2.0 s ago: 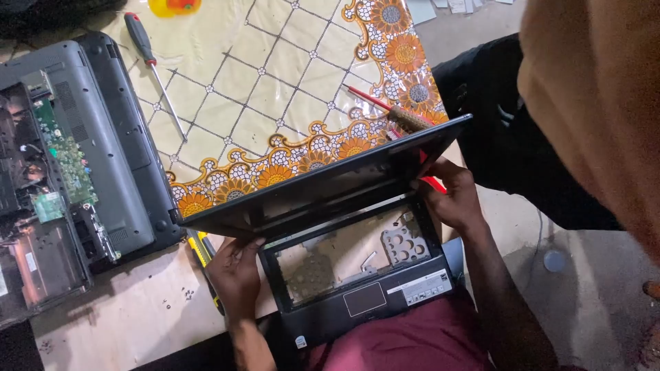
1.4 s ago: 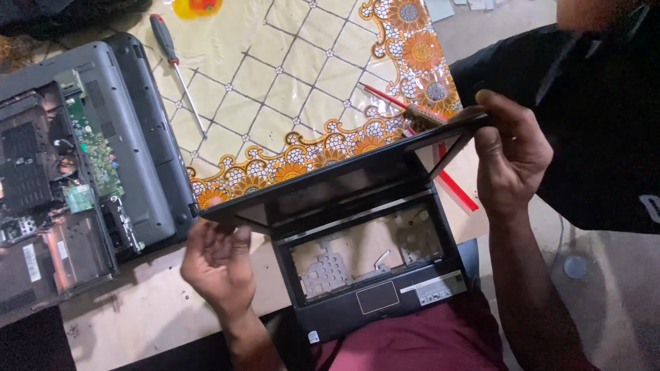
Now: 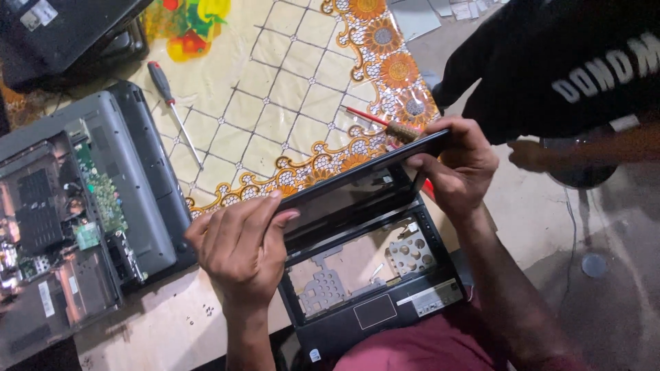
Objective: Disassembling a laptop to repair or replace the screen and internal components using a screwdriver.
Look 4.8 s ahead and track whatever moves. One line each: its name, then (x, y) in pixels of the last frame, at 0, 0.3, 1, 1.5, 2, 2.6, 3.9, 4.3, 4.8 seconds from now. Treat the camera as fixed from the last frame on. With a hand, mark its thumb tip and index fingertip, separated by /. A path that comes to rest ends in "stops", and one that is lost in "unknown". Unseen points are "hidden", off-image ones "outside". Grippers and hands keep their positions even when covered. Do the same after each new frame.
black Acer laptop: (351, 235) (359, 233) (400, 233) (406, 233) (435, 219) (450, 213) (443, 216) stops
black plastic screen bezel: (330, 204) (337, 200) (372, 193) (381, 193) (411, 183) (429, 180) (416, 179) stops
left hand: (292, 206)/(280, 198) (286, 205)/(281, 199) (350, 187)/(341, 168) (367, 174)/(362, 166) (421, 162)/(411, 137) (464, 156)/(451, 144) (471, 151)/(456, 156) (458, 148)/(447, 165) (453, 143)/(445, 158)
right hand: (412, 157)/(432, 130) (412, 161)/(429, 131) (427, 187)/(423, 167) (424, 187)/(420, 183) (433, 193)/(426, 169) (429, 183)/(422, 175) (432, 185)/(439, 170) (435, 181)/(428, 175) (439, 186)/(433, 172)

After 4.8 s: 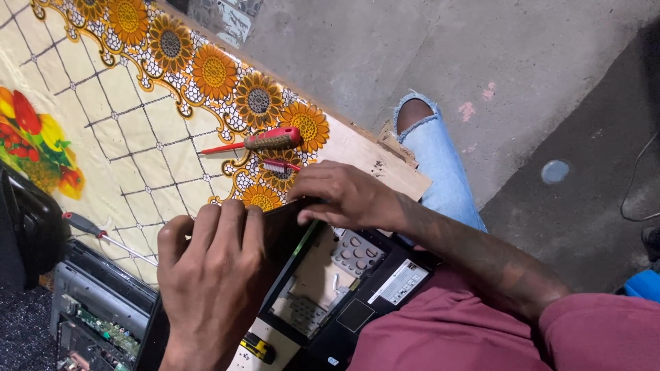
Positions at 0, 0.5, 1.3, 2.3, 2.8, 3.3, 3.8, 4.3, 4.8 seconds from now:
black Acer laptop: (291, 280) (292, 279) (286, 289) (233, 329) (215, 341) (207, 354) outside outside (241, 342)
black plastic screen bezel: (225, 280) (222, 281) (218, 286) (179, 326) (168, 338) (165, 340) outside (180, 350) (206, 318)
left hand: (238, 212)/(248, 227) (281, 211)/(280, 218) (278, 212)/(278, 224) (188, 283)/(172, 279) (183, 293)/(169, 285) (160, 337)/(142, 342) (157, 368)/(120, 361) outside (212, 342)/(203, 333)
right hand: (296, 221)/(290, 198) (304, 218)/(301, 197) (300, 211)/(305, 211) (205, 261)/(189, 237) (199, 264)/(196, 239) (197, 262)/(194, 237) (159, 325)/(149, 313) (181, 295)/(180, 276) (179, 284)/(190, 258)

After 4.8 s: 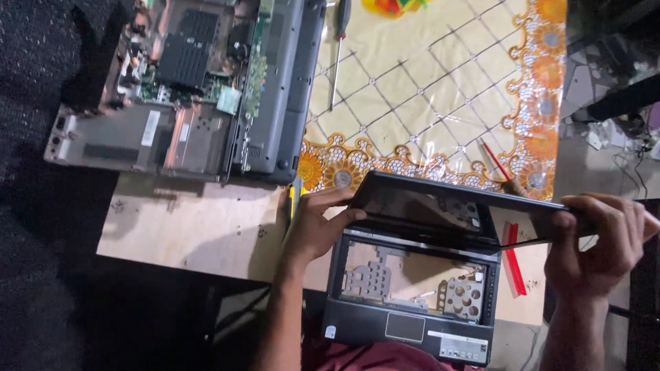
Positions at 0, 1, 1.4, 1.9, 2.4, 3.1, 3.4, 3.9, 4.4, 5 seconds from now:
black Acer laptop: (423, 253) (406, 251) (392, 253) (388, 252) (389, 250) (423, 249) (426, 252) (438, 261) (433, 286) (446, 293)
black plastic screen bezel: (443, 213) (432, 216) (414, 216) (412, 216) (411, 216) (454, 212) (441, 212) (438, 232) (432, 290) hidden
left hand: (365, 213)/(364, 199) (348, 224)/(345, 208) (338, 221)/(336, 208) (341, 226)/(333, 209) (344, 229)/(336, 212) (383, 230)/(360, 193) (384, 235)/(362, 205) (387, 230)/(372, 211) (361, 235)/(359, 229) (376, 237)/(375, 235)
right hand: (562, 209)/(564, 206) (538, 222)/(561, 196) (496, 210)/(515, 176) (492, 205)/(511, 178) (487, 202)/(502, 187) (543, 251)/(620, 234) (494, 251)/(535, 235) (496, 248)/(523, 242) (515, 255)/(520, 254) (528, 265)/(520, 263)

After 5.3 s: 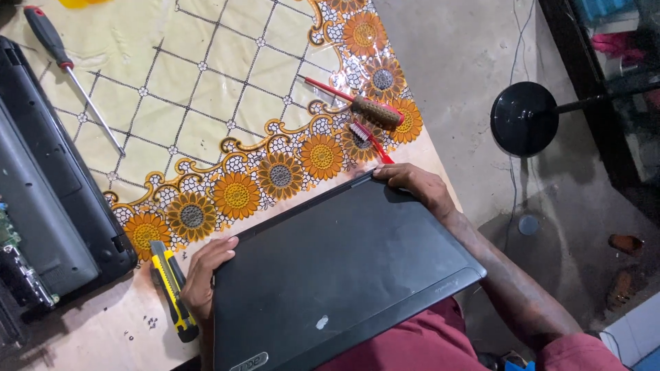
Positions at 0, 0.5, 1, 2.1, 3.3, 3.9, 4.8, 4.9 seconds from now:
black Acer laptop: (332, 270) (324, 269) (321, 246) (321, 268) (318, 251) (305, 211) (296, 210) (299, 211)
black plastic screen bezel: hidden hidden (283, 215) hidden (293, 244) (259, 143) stops
left hand: (228, 267)/(234, 251) (221, 249)/(230, 245) (231, 239)/(223, 240) (223, 273)/(219, 249) (178, 301)/(191, 275) (174, 160)/(136, 172) (196, 130)/(141, 150) (198, 130)/(155, 145)
right hand: (387, 197)/(387, 184) (382, 183)/(385, 165) (390, 182)/(397, 144) (404, 237)/(407, 231) (401, 238)/(402, 224) (400, 240)/(402, 217) stops

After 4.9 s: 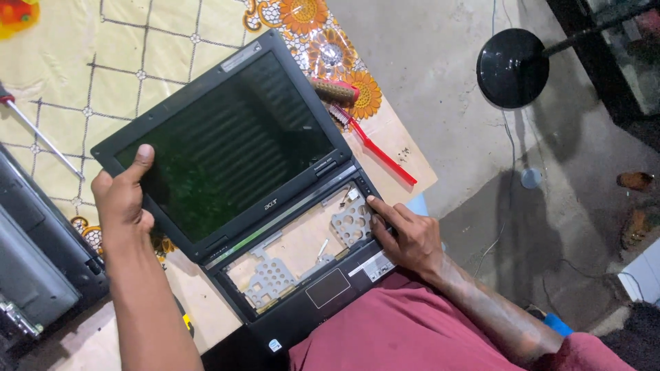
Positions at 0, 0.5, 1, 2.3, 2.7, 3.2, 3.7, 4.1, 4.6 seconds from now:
black and silver hinge cover strip: (280, 216) (280, 216) (280, 216) (278, 219) (278, 222) (288, 232) (308, 256) (304, 264) (306, 268)
left hand: (148, 145)/(112, 167) (158, 148)/(128, 165) (150, 157)/(116, 163) (234, 263)/(217, 243) (234, 264)/(218, 250) (229, 275)/(228, 266) (251, 290)/(245, 274) (247, 299)/(240, 287) (188, 272)/(173, 262)
right hand: (373, 222)/(372, 198) (373, 219)/(368, 199) (373, 217)/(366, 199) (336, 193)/(318, 172) (345, 191)/(316, 170) (342, 198)/(343, 194) (362, 222)/(353, 214) (352, 225)/(344, 214) (330, 138)/(334, 119)

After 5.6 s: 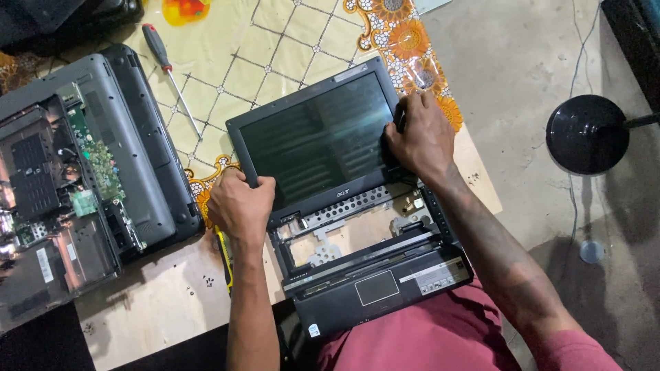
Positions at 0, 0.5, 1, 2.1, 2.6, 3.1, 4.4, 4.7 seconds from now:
black plastic screen bezel: (318, 142) (318, 144) (319, 146) (321, 148) (312, 144) (62, 167) (5, 227) (21, 225)
left hand: (262, 183)/(246, 181) (263, 187)/(246, 183) (264, 192)/(246, 187) (252, 173)/(235, 170) (246, 169)/(262, 160) outside/(6, 274) (51, 297)/(21, 310) (63, 299)/(62, 307)
right hand: (391, 127)/(402, 109) (391, 123)/(404, 113) (369, 90)/(369, 53) (351, 81)/(351, 69) (370, 67)/(364, 52) (434, 122)/(430, 97) (456, 187)/(460, 172) (453, 186)/(461, 170)

